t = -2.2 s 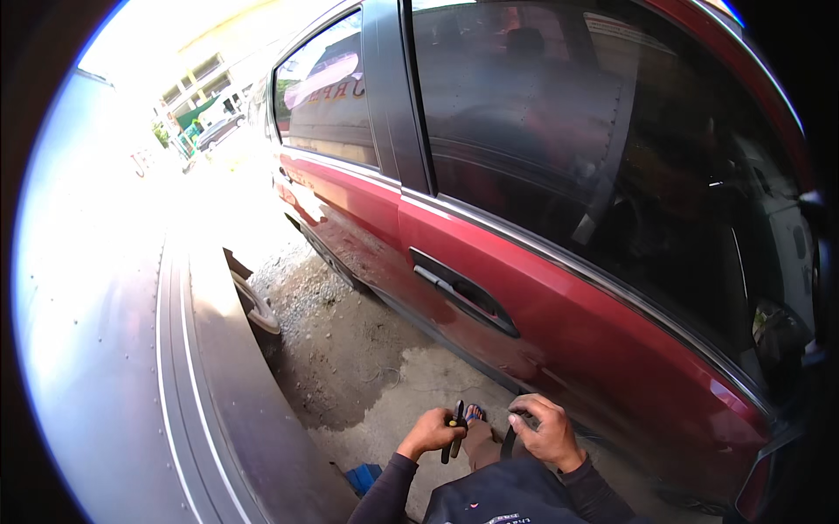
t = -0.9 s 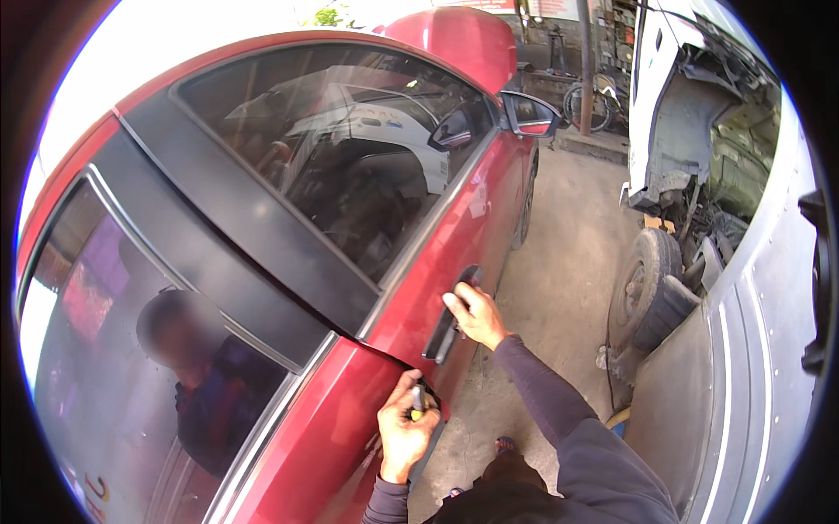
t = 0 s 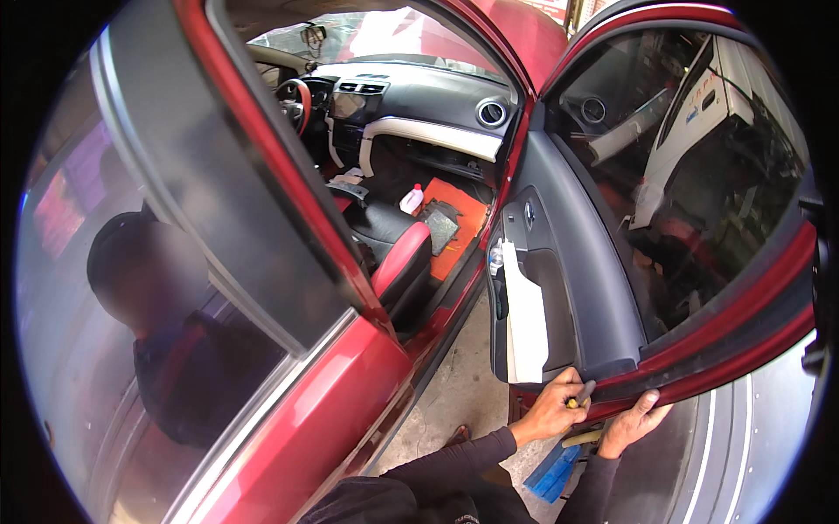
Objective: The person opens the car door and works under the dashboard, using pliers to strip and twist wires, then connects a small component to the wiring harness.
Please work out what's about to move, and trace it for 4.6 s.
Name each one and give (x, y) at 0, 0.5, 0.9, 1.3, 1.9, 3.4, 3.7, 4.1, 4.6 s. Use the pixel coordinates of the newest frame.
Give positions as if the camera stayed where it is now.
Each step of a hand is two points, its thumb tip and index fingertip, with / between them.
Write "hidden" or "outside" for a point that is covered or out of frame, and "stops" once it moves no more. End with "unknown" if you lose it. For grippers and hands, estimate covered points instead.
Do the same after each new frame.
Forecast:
red front passenger car door: (610, 249) (613, 266) (616, 261) (601, 256) stops
yellow and grey utility knife: (581, 396) (606, 360) (595, 342) (505, 222) (458, 224) (471, 234) stops
yellow-handled pliers: (572, 405) (576, 395) (574, 382) (501, 255) (464, 238) hidden hidden hidden hidden
left hand: (582, 413)/(581, 406) (590, 393)/(598, 396) (579, 374)/(588, 379) (509, 245)/(514, 249) (466, 226)/(467, 232) (487, 215)/(484, 218) (497, 205)/(495, 208) (485, 198)/(486, 199) (483, 191)/(485, 189)
right hand: (654, 397)/(673, 381) (685, 429)/(685, 426) (676, 390)/(672, 376) (620, 290)/(613, 285) (504, 217)/(500, 224) (468, 243)/(474, 244) stops

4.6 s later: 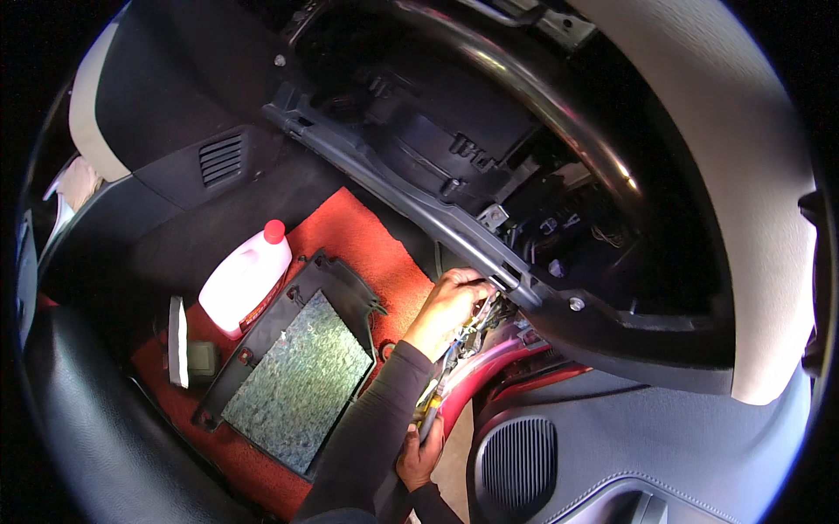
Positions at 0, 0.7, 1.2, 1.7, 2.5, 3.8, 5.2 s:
yellow and grey utility knife: (430, 414) (395, 414) (370, 413) stops
thin blue wire: (477, 318) (488, 307) (480, 325) (488, 340) (505, 319) (487, 349) hidden
left hand: (487, 283)/(495, 278) (486, 273)/(495, 272) (481, 288)/(485, 278) (483, 264)/(484, 260) (479, 246)/(484, 249) (520, 232)/(530, 220) (551, 237)/(552, 233)
right hand: (410, 424)/(421, 414) (412, 434)/(426, 422) (470, 440)/(480, 420) (444, 409)/(449, 400) (516, 255)/(522, 246) (521, 235)/(517, 236) (503, 398)/(513, 376)

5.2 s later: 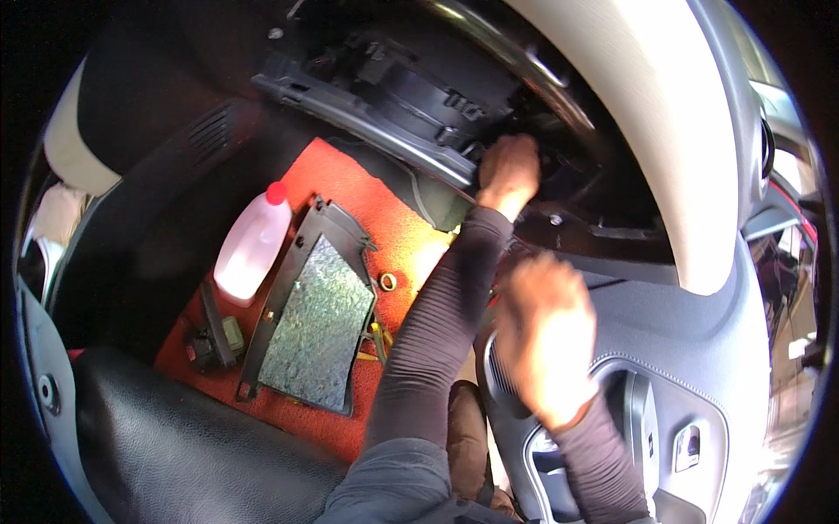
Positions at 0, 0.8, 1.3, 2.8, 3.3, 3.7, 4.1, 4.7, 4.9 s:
yellow and grey utility knife: (380, 342) (376, 336) (373, 333) (491, 244) (480, 299) (468, 281) (493, 283) (512, 174) (499, 234)
thin blue wire: hidden (483, 246) (483, 261) (513, 204) (512, 181) (485, 160) (477, 173) (472, 176) (479, 159)
left hand: (522, 165)/(523, 161) (523, 139)/(514, 127) (501, 142)/(507, 131) (509, 200)/(487, 199) (513, 185)/(498, 177) (492, 140)/(519, 127) (487, 163)/(512, 136) (466, 179)/(471, 175) (469, 168)/(472, 163)
right hand: (511, 298)/(517, 280) (389, 385)/(386, 365) (366, 353)/(382, 339) (466, 249)/(475, 261) (465, 307)/(472, 302) (455, 294)/(458, 290) (465, 295)/(479, 286) (486, 192)/(499, 191) (469, 239)/(486, 244)

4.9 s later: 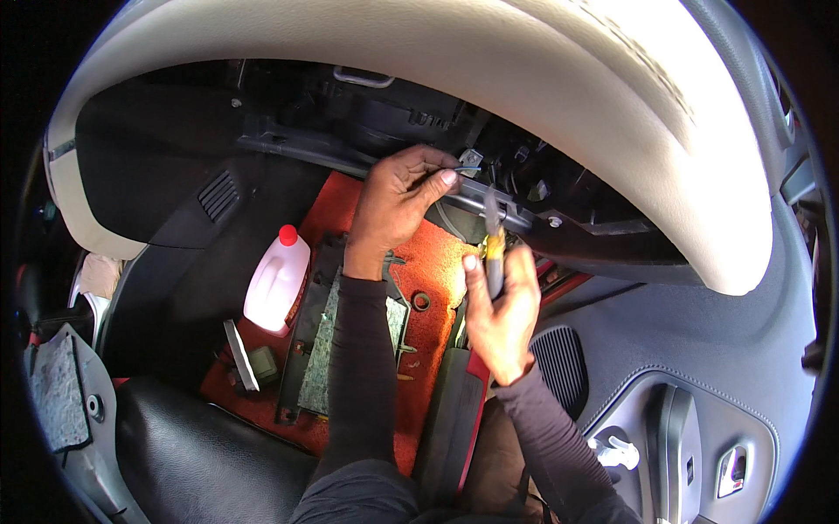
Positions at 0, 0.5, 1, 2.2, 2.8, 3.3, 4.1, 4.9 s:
yellow and grey utility knife: (494, 246) (488, 241) (489, 240) (492, 383) (464, 352) (445, 331) stops
black trim panel with grey felt pad: (317, 338) (317, 338) (317, 338) (317, 338) (317, 338) (317, 353) (387, 269) (368, 300)
thin blue wire: (465, 169) (496, 191) (489, 190) (482, 156) (504, 122) (501, 109) (511, 103) (511, 108)
left hand: (457, 180)/(459, 174) (472, 197)/(474, 186) (476, 195)/(473, 183) (489, 166)/(489, 158) (507, 131)/(494, 140) (503, 122)/(496, 128) (512, 131)/(508, 141) (511, 129)/(505, 146)
right hand: (467, 255)/(489, 258) (466, 255)/(486, 262) (466, 247)/(484, 260) (468, 387)/(469, 383) (396, 362)/(399, 364) (391, 344)/(388, 347) (411, 209)/(404, 216) (358, 400)/(363, 385)

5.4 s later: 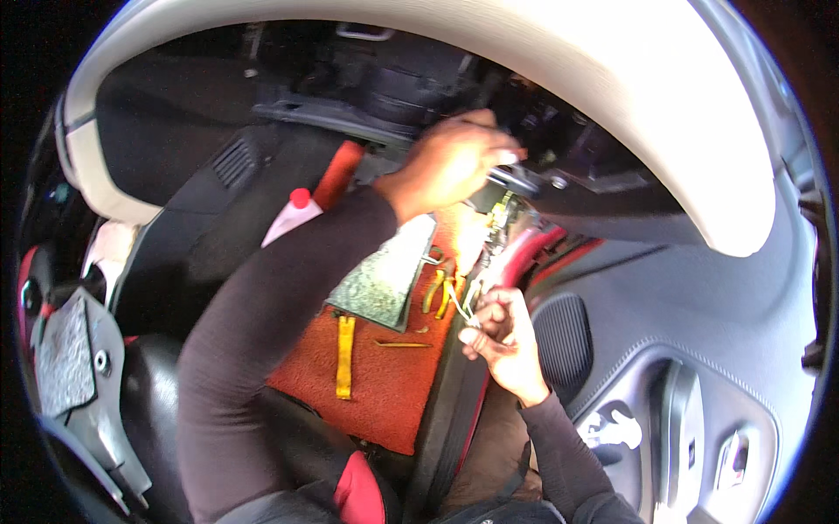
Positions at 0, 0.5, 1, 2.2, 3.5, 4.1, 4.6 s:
thin blue wire: (505, 168) (481, 167) (468, 173) (465, 174) (466, 171) (464, 171) (486, 178)
small electrical component with leads: (468, 317) (486, 245) (468, 216) (467, 216) (474, 213) (474, 216) (486, 256)
left hand: (515, 160)/(518, 149) (460, 208)/(486, 198) (459, 214)/(473, 202) (451, 198)/(450, 182) (459, 202)/(452, 189) (453, 200)/(446, 190) (465, 207)/(464, 194)
right hand: (463, 333)/(482, 302) (483, 248)/(475, 244) (469, 231)/(472, 214) (467, 231)/(478, 208) (469, 224)/(478, 220) (466, 227)/(478, 216) (487, 217)/(477, 219)

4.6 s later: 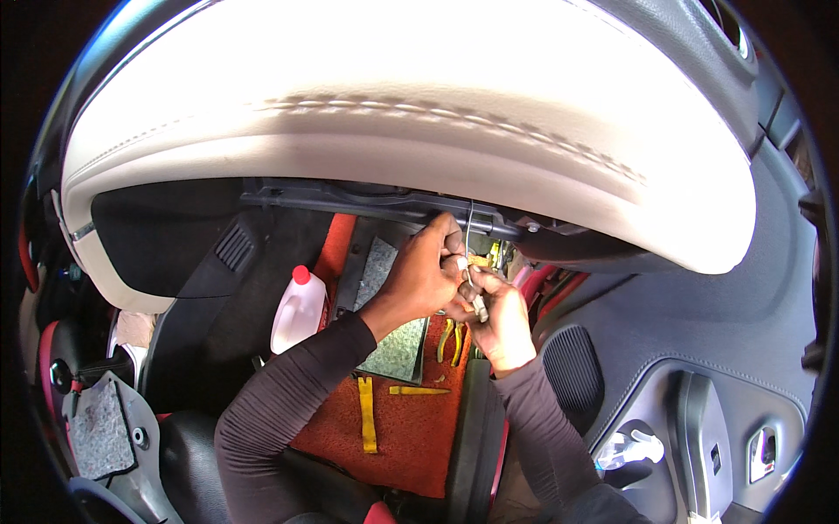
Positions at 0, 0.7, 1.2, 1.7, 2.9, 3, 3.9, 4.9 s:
thin blue wire: (468, 229) (472, 229) (467, 228) (475, 227) (484, 228) (485, 227) (490, 244) (474, 238)
small electrical component with leads: (478, 307) (477, 305) (470, 280) (483, 282) (485, 301) (489, 315) (488, 321) (449, 296)
left hand: (453, 261)/(449, 249) (461, 260)/(455, 249) (454, 259)/(445, 248) (464, 264)/(453, 253) (472, 268)/(464, 256) (474, 269)/(465, 256) (491, 277)/(495, 287) (457, 270)/(464, 275)
right hand: (476, 267)/(467, 270) (471, 275)/(458, 276) (472, 285)/(474, 275) (482, 278)/(486, 269) (489, 278)/(479, 280) (497, 278)/(483, 280) (493, 291)/(488, 288) (455, 304)/(450, 291)

